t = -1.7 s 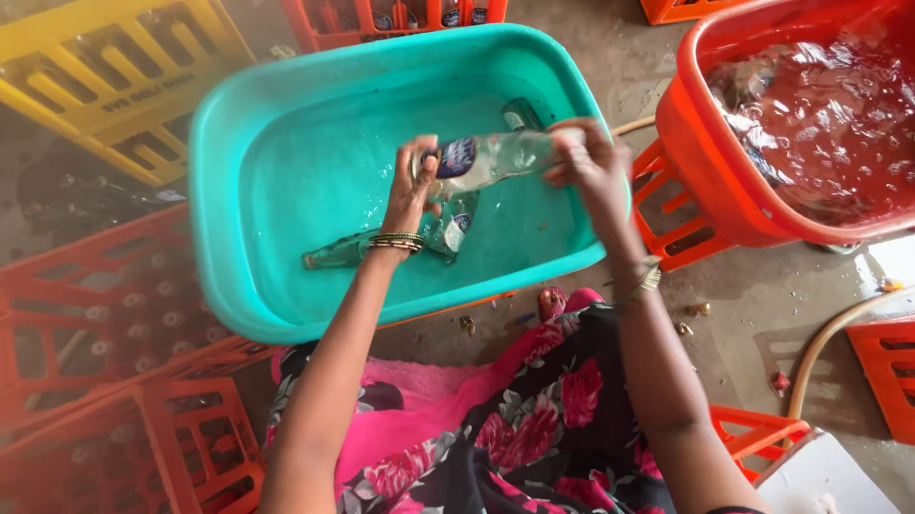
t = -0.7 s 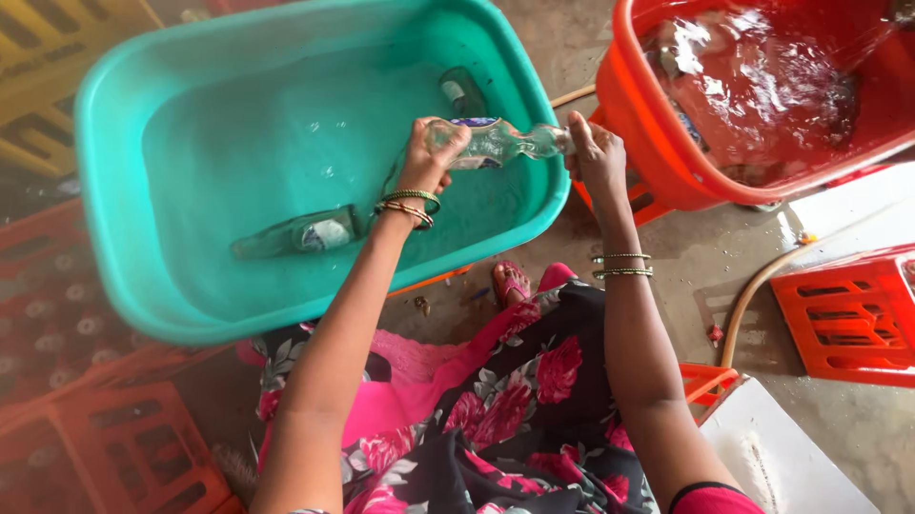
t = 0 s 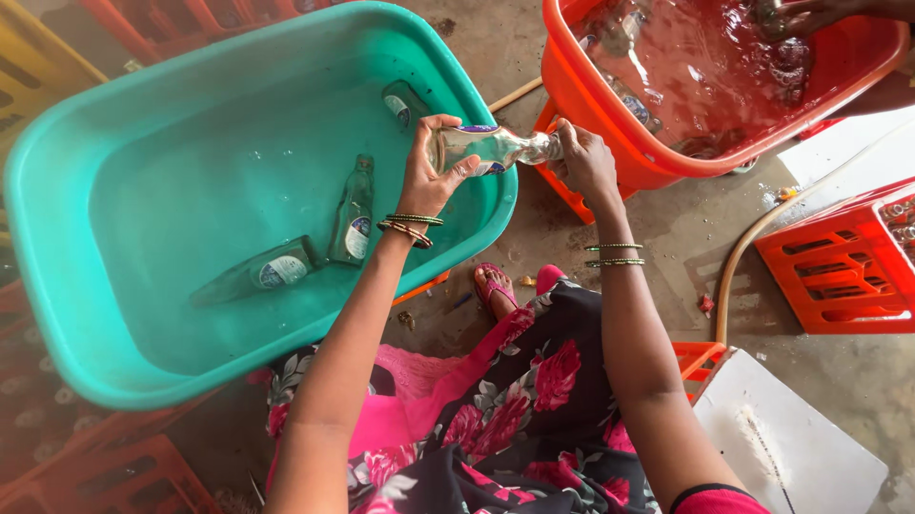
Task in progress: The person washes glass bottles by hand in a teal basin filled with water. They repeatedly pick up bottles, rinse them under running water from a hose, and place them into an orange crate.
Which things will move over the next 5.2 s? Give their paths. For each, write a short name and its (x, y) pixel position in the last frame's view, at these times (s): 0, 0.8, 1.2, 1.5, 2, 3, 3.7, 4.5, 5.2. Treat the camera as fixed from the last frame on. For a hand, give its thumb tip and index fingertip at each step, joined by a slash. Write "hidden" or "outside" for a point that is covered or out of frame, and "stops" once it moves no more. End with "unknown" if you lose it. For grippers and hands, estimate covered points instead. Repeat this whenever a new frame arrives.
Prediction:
clear glass soda bottle with blue label: (493, 148) (495, 157) (505, 159) (507, 160) (510, 156) (518, 157) (413, 157) (294, 203) (295, 199)
left hand: (479, 161)/(458, 124) (491, 165)/(469, 125) (496, 166)/(476, 125) (499, 167)/(479, 123) (504, 166)/(485, 120) (516, 171)/(505, 120) (371, 152)/(357, 163) (278, 244)/(242, 194) (282, 245)/(246, 205)
right hand: (562, 120)/(548, 142) (559, 141)/(563, 151) (574, 142)/(578, 143) (573, 143)/(576, 142) (569, 143)/(572, 142) (564, 144)/(567, 143) (482, 124)/(472, 158) (337, 195)/(319, 169) (340, 199)/(328, 172)

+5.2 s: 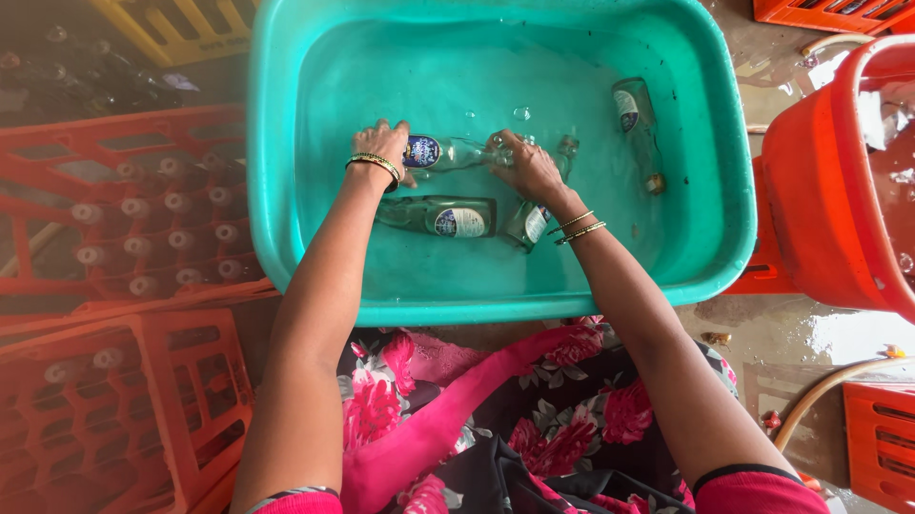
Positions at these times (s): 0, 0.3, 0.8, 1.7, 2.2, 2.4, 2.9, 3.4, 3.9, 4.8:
clear glass soda bottle with blue label: (449, 153) (451, 152) (451, 156) (453, 157) (458, 158) (459, 159) (543, 124) (560, 181) (542, 165) (539, 170)
left hand: (415, 190)/(400, 136) (418, 190)/(403, 135) (417, 197)/(408, 135) (426, 200)/(395, 147) (437, 202)/(405, 148) (438, 198)/(408, 138) (519, 177)/(501, 114) (511, 141)/(501, 160) (506, 130)/(489, 137) (524, 143)/(496, 131)
right hand: (492, 174)/(493, 142) (492, 169)/(495, 138) (496, 172)/(494, 143) (494, 168)/(500, 128) (495, 165)/(496, 139) (495, 168)/(496, 140) (610, 124)/(626, 89) (654, 177)/(643, 183) (631, 180)/(612, 184) (580, 218)/(587, 189)

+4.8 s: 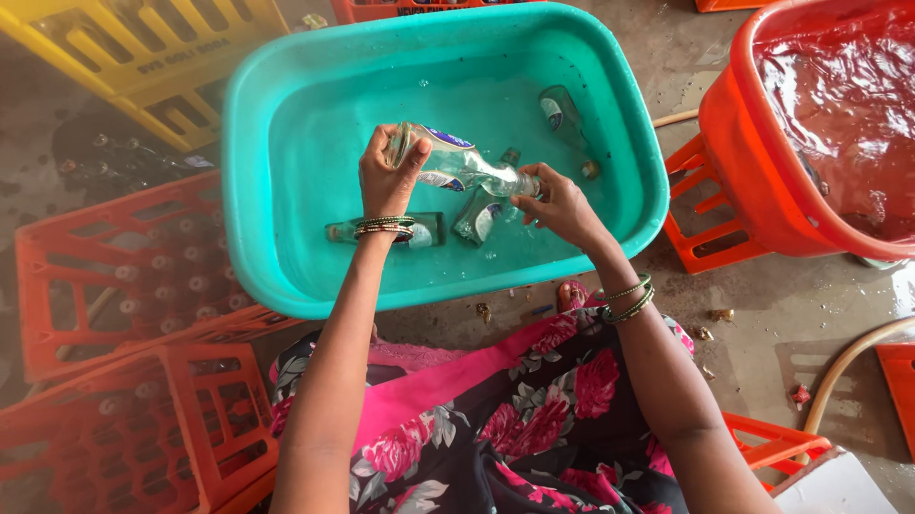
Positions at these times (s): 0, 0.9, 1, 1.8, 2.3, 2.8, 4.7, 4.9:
clear glass soda bottle with blue label: (460, 164) (470, 138) (468, 129) (33, 320) hidden hidden hidden hidden
glass soda bottle with foil-wrapped top: (568, 124) (568, 124) (568, 124) (568, 124) (568, 124) (568, 124) (325, 229) (339, 242)
left hand: (429, 140)/(414, 137) (504, 192)/(503, 164) (503, 180)/(508, 164) (42, 319)/(6, 330) (126, 322)/(118, 314) (141, 314)/(127, 304) (373, 235)/(345, 211) (378, 244)/(346, 221)
right hand: (511, 201)/(518, 176) (494, 210)/(485, 204) (487, 206)/(486, 203) (453, 261)/(440, 242) (476, 274)/(465, 267) (497, 237)/(494, 232) (660, 308)/(673, 309) (542, 321)/(552, 315)

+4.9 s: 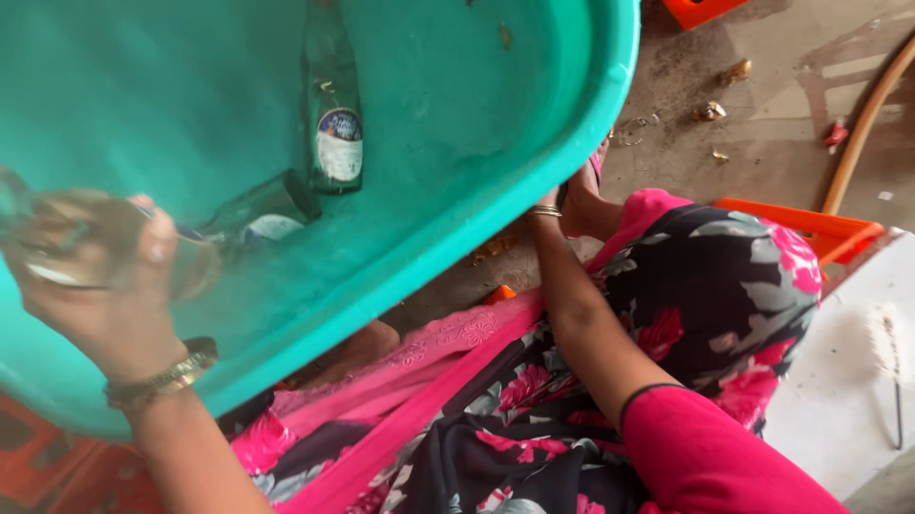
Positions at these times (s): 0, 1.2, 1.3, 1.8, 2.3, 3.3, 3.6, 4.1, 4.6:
glass soda bottle with foil-wrapped top: (114, 246) (277, 143) (282, 125) (290, 23) (332, 18) (323, 74) (325, 81) (312, 94) (308, 106)
small blue-handled metal pick: hidden hidden hidden hidden outside (287, 35) (291, 40) (278, 51) (301, 90)
gold foil seal: hidden (165, 34) (176, 14) outside outside outside outside outside outside
left hand: (171, 224)/(81, 214) (282, 150)/(247, 130) (283, 139)/(235, 127) (298, 102)/(176, 81) (346, 79)/(260, 57) (329, 100)/(299, 55) (333, 105)/(304, 58) (305, 126)/(299, 72) (323, 129)/(289, 84)
right hand: (516, 150)/(525, 135) (517, 177)/(509, 168) (519, 170)/(517, 161) outside (320, 3)/outside (294, 41)/(324, 52) (292, 49)/(317, 61) (286, 53)/(313, 60) (281, 87)/(315, 90)

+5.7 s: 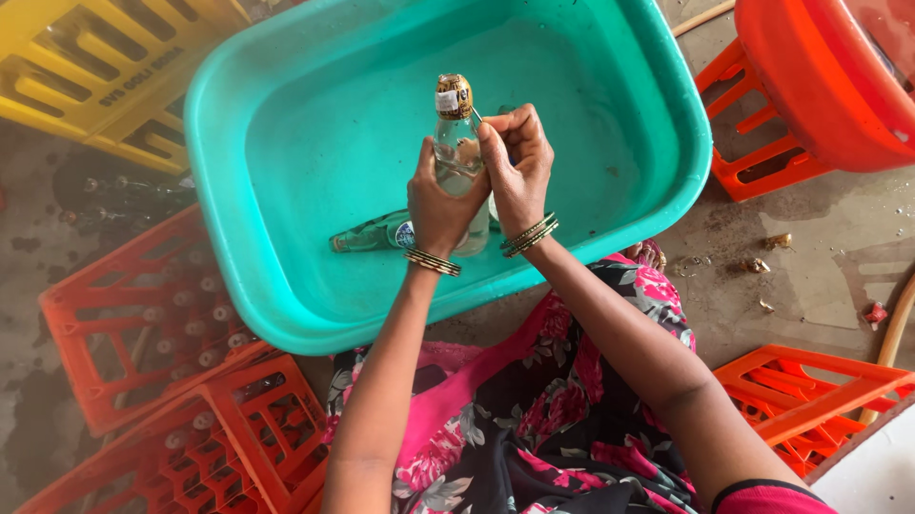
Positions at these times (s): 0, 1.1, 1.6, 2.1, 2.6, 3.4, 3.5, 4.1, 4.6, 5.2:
glass soda bottle with foil-wrapped top: (460, 166) (464, 166) (451, 172) (446, 161) (430, 159) (447, 159) (461, 153) (491, 189) (472, 167) (480, 167)
small blue-handled metal pick: (485, 124) (491, 127) (471, 137) (492, 130) (519, 142) (537, 135) (555, 106) (522, 125) (494, 141) (496, 145)
gold foil seal: (453, 96) (464, 97) (449, 101) (464, 111) (474, 140) (514, 134) (504, 112) (503, 115) (473, 101) (483, 107)
left hand: (496, 166)/(459, 145) (499, 171)/(459, 146) (487, 174)/(449, 144) (478, 162)/(438, 139) (453, 171)/(432, 135) (468, 169)/(453, 132) (484, 158)/(453, 132) (516, 191)/(504, 133) (462, 135)/(469, 125) (485, 143)/(462, 129)
right hand: (483, 126)/(493, 133) (492, 131)/(507, 139) (474, 139)/(489, 144) (492, 132)/(504, 128) (516, 146)/(529, 150) (545, 132)/(549, 136) (545, 123)/(539, 117) (502, 162)/(496, 136) (498, 148)/(502, 150) (497, 147)/(511, 158)

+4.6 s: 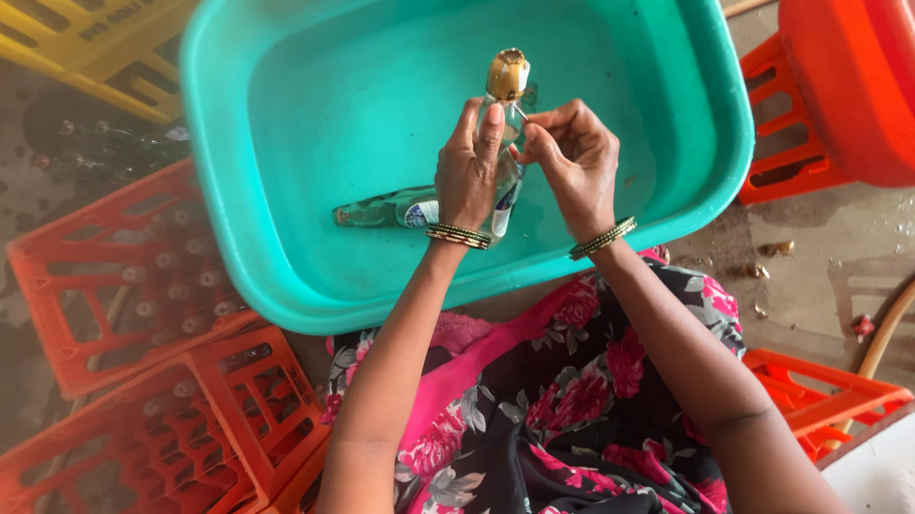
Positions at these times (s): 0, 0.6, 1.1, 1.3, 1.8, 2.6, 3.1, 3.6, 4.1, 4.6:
glass soda bottle with foil-wrapped top: (499, 147) (507, 148) (511, 144) (515, 141) (507, 139) (513, 138) (513, 138) (510, 153) (500, 159) (478, 131)
small blue-handled metal pick: (526, 121) (528, 125) (548, 147) (550, 146) (530, 111) (551, 127) (578, 107) (554, 141) (660, 74) outside
gold foil seal: (508, 74) (518, 83) (521, 75) (526, 72) (509, 66) (522, 63) (542, 75) (534, 107) (597, 98) (853, 36)
left hand: (495, 112)/(498, 100) (518, 122)/(490, 104) (519, 115)/(507, 104) (516, 114)/(517, 108) (503, 107)/(509, 98) (524, 108)/(504, 94) (538, 120)/(507, 105) (530, 164)/(498, 124) (515, 160)/(522, 114) (485, 143)/(469, 105)
right hand: (530, 128)/(533, 132) (529, 128)/(542, 141) (532, 122)/(542, 130) (536, 116)/(545, 124) (538, 110)/(542, 111) (539, 105)/(545, 108) (549, 99)/(548, 80) (544, 127)/(542, 125) (631, 71)/(640, 76) (908, 91)/outside

